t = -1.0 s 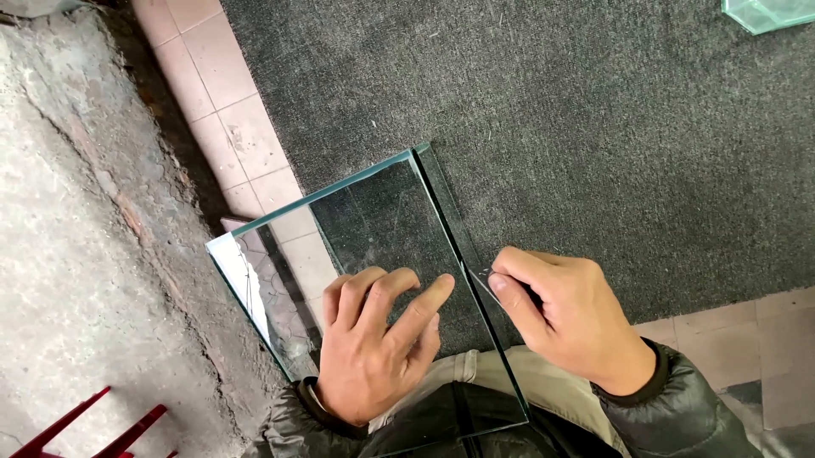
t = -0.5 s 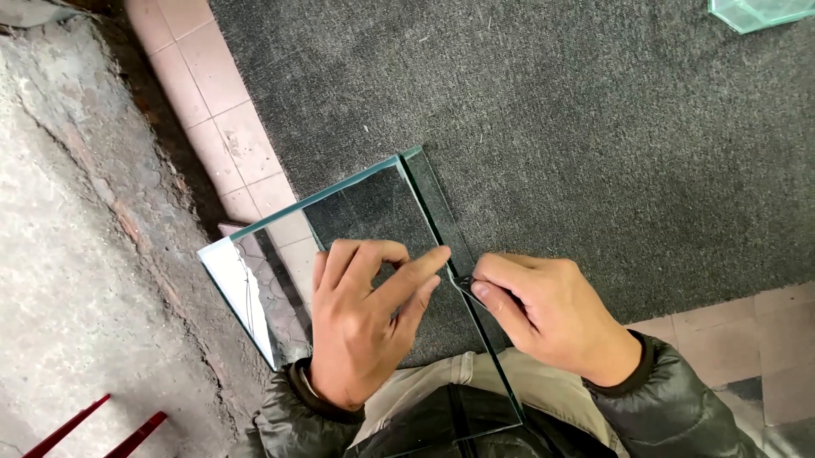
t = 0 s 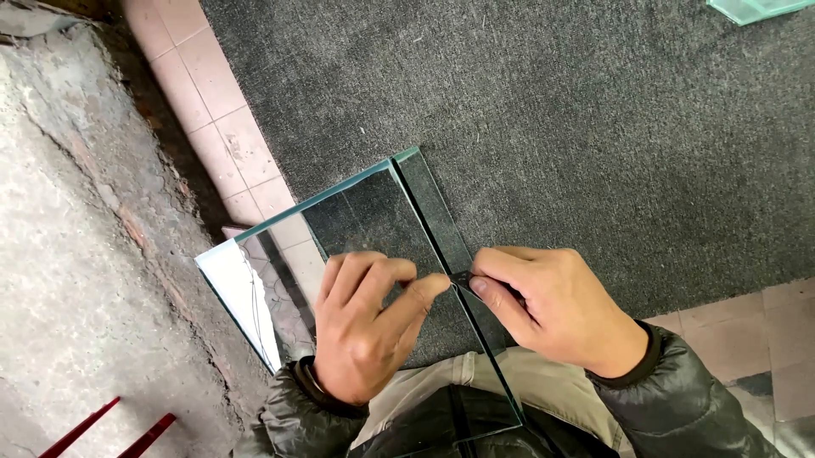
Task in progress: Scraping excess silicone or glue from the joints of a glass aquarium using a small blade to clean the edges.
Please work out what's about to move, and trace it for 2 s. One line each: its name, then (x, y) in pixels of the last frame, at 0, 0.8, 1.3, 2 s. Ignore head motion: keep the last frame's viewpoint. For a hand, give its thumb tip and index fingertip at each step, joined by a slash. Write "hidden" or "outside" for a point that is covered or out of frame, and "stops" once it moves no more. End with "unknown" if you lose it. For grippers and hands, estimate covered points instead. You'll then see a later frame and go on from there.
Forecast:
small metal blade: (461, 280) (465, 298) (488, 280) (474, 282)
left hand: (428, 272)/(440, 280) (450, 285)/(446, 281) (451, 300)/(449, 297) (447, 307)/(438, 301)
right hand: (478, 280)/(498, 295) (483, 294)/(504, 304) (502, 279)/(520, 294) (491, 285)/(508, 299)

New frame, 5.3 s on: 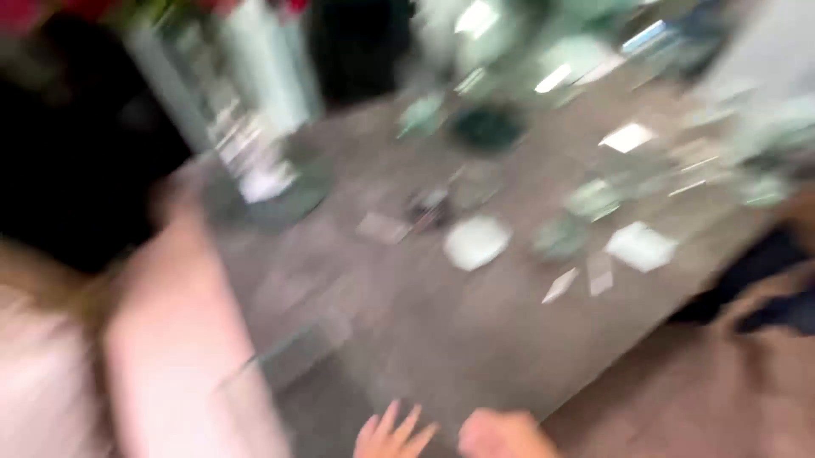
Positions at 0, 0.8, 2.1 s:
small metal blade: hidden (424, 402) (377, 375)
left hand: (494, 416)/(477, 416) (382, 457)/(397, 431) (361, 447)/(350, 410)

